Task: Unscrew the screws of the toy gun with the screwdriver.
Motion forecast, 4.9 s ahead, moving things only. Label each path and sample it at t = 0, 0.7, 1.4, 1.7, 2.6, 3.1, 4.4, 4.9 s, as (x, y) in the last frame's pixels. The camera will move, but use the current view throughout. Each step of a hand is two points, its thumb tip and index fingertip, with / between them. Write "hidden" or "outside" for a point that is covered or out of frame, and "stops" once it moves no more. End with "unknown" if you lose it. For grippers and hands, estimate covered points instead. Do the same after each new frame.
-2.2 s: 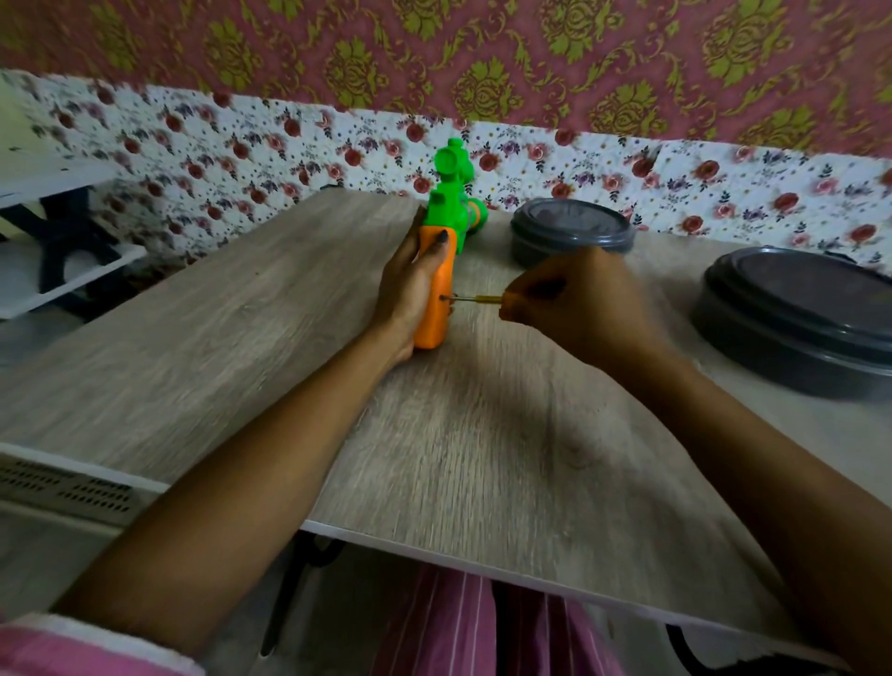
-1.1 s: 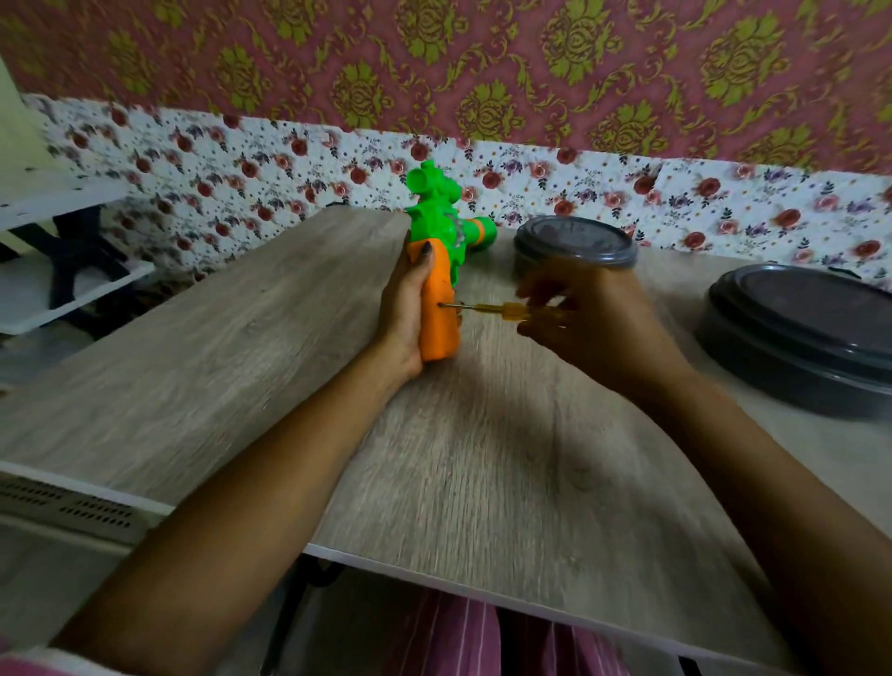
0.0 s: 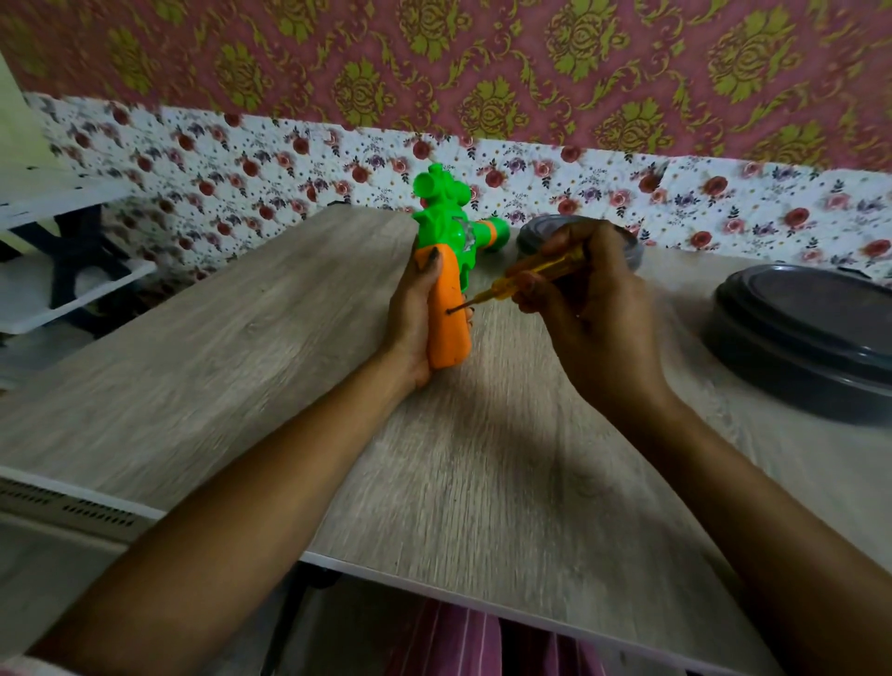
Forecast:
yellow-handled screwdriver: (516, 283) (483, 251) (461, 240) (469, 251) (482, 252) (489, 254) (477, 256) (475, 259)
left hand: (436, 257)/(445, 261) (422, 256)/(450, 271) (439, 253)/(452, 249) (448, 253)/(451, 241) (437, 254)/(451, 265) (440, 254)/(448, 265) (439, 253)/(452, 258) (428, 260)/(450, 258)
right hand: (525, 270)/(547, 249) (511, 214)/(515, 174) (475, 184)/(455, 142) (470, 189)/(485, 134) (477, 205)/(498, 166) (505, 202)/(523, 166) (478, 220)/(512, 183) (481, 216)/(511, 199)

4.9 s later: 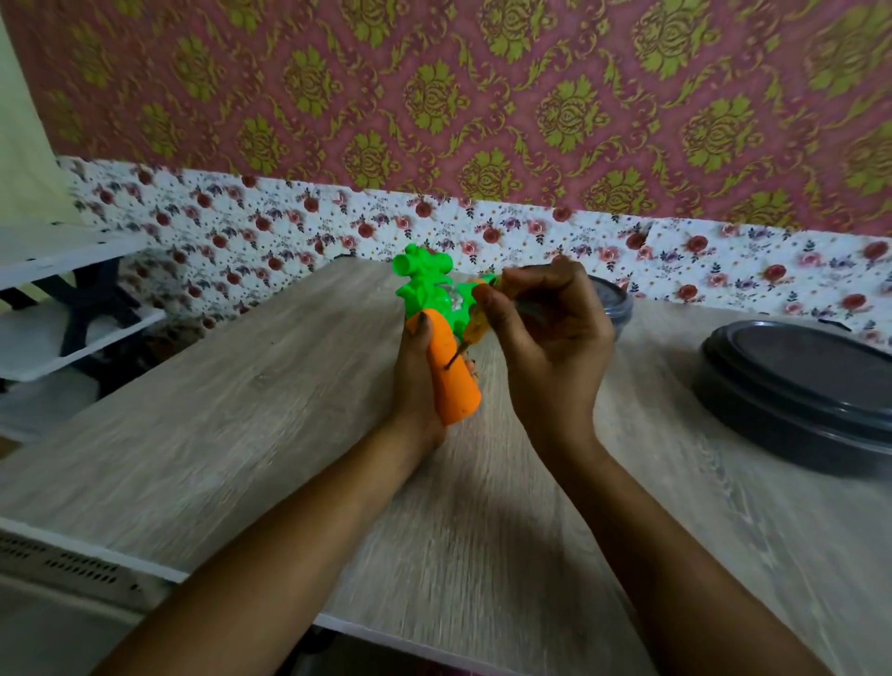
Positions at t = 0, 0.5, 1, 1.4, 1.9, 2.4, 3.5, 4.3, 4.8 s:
right hand: (482, 287)/(509, 275) (489, 285)/(516, 268) (501, 279)/(526, 258) (497, 283)/(512, 265) (506, 280)/(518, 260) (509, 287)/(516, 248) (481, 285)/(504, 253) (491, 293)/(495, 266) (522, 291)/(527, 254)

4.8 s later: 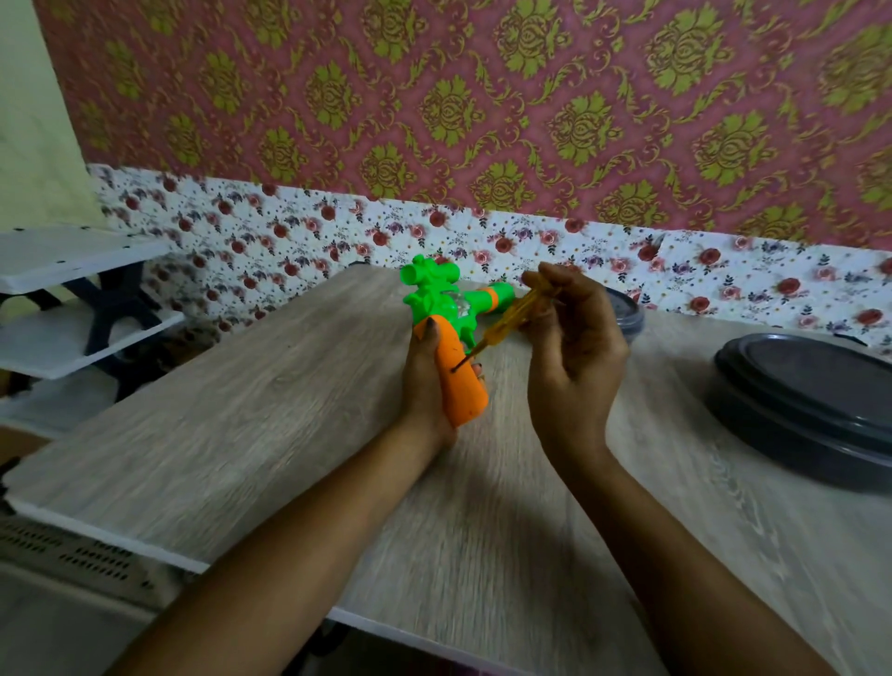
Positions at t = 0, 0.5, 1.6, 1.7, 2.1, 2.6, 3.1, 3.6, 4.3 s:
left hand: (437, 326)/(458, 325) (449, 318)/(460, 321) (454, 324)/(462, 320) (451, 325)/(463, 324) (453, 320)/(458, 318) (455, 323)/(461, 316) (455, 323)/(458, 322) (460, 322)/(460, 318) (462, 321)/(462, 317)
right hand: (537, 300)/(543, 265) (518, 302)/(518, 271) (516, 295)/(525, 266) (523, 296)/(527, 262) (509, 299)/(516, 276) (512, 299)/(517, 266) (520, 295)/(527, 264) (517, 297)/(520, 264) (508, 295)/(518, 274)

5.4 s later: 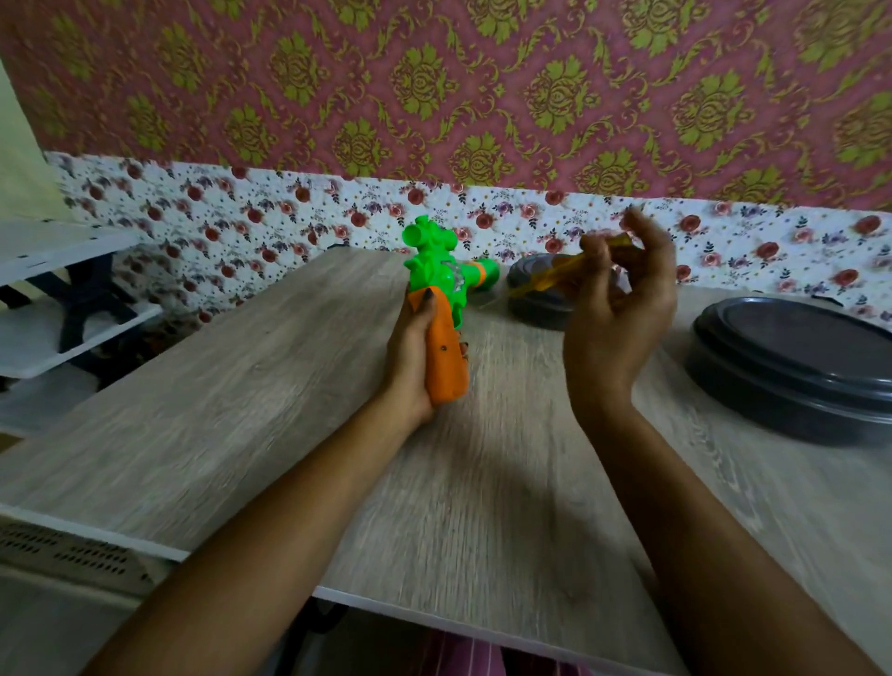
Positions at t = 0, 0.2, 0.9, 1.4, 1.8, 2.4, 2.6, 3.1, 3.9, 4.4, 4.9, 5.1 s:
yellow-handled screwdriver: (553, 275) (532, 305) (506, 313) (504, 310) (495, 307) (501, 317) (496, 319) (492, 307) (497, 306) (502, 304) (504, 318) (502, 313)
left hand: (433, 296)/(444, 310) (433, 300)/(443, 310) (430, 292)/(437, 298) (430, 292)/(437, 297) (430, 288)/(436, 292) (426, 293)/(427, 294) (422, 290)/(424, 289) (425, 289)/(426, 288) (429, 296)/(429, 290) stops
right hand: (593, 242)/(619, 212) (578, 274)/(585, 261) (548, 281)/(554, 265) (542, 278)/(544, 261) (522, 293)/(518, 254) (536, 303)/(543, 256) (541, 317)/(538, 280) (521, 288)/(535, 249) (524, 291)/(530, 250) (526, 294)/(537, 258) (528, 299)/(553, 274) (535, 297)/(542, 260)

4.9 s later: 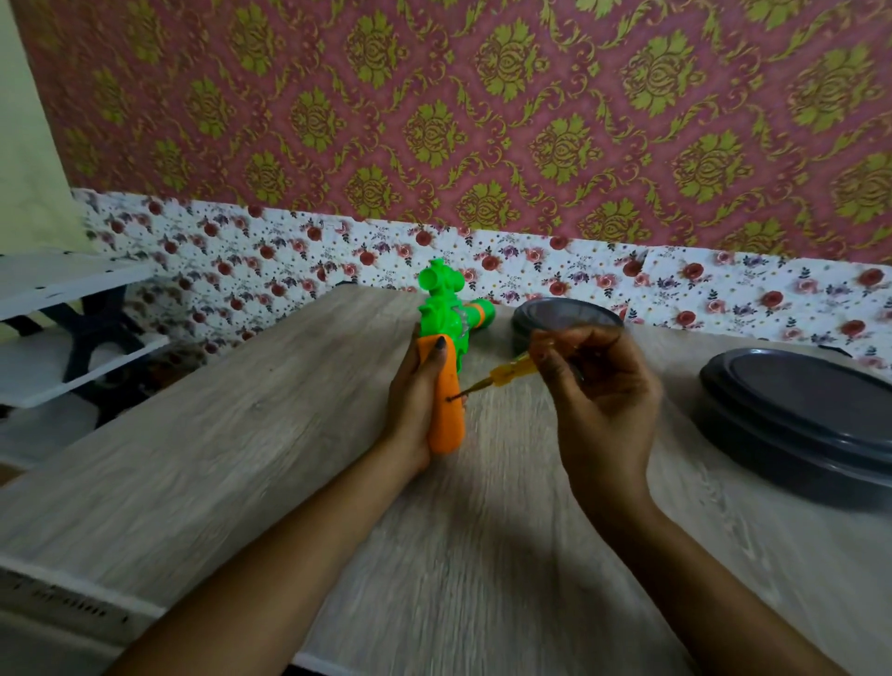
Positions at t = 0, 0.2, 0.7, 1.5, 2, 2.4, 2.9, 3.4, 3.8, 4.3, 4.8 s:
yellow-handled screwdriver: (509, 371) (506, 365) (498, 374) (504, 376) (503, 372) (504, 408) (507, 399) (513, 407) (518, 407) (503, 407) (512, 401)
left hand: (442, 344)/(438, 327) (441, 342)/(438, 330) (429, 334)/(430, 334) (437, 339)/(437, 328) (438, 336)/(439, 329) (449, 336)/(445, 323) (455, 337)/(453, 321) (462, 344)/(458, 325) (461, 342)/(456, 326) stops
right hand: (533, 352)/(557, 330) (540, 350)/(547, 314) (529, 354)/(543, 334) (536, 353)/(548, 330) (538, 354)/(553, 317) (510, 419)/(495, 410) (507, 393)/(497, 393) (517, 408)/(511, 384) (518, 401)/(514, 395) (496, 408)/(515, 405) (514, 399)/(503, 375)

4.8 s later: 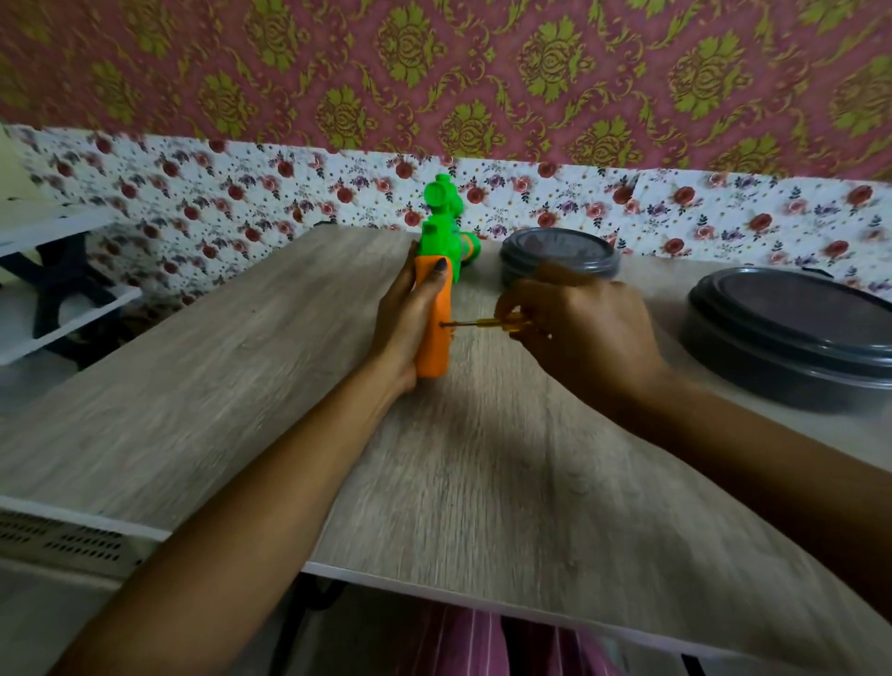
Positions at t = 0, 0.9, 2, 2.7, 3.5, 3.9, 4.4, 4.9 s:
yellow-handled screwdriver: (505, 322) (506, 321) (519, 310) (507, 311) (497, 303) (495, 286) stops
left hand: (445, 264)/(441, 251) (445, 267)/(437, 250) (425, 264)/(431, 270) (427, 264)/(430, 266) stops
right hand: (507, 319)/(495, 296) (505, 312)/(496, 305) (533, 299)/(529, 283) (521, 304)/(528, 285) (519, 275)/(514, 261) (525, 262)/(528, 233) (538, 259)/(553, 221) (535, 263)/(540, 234)

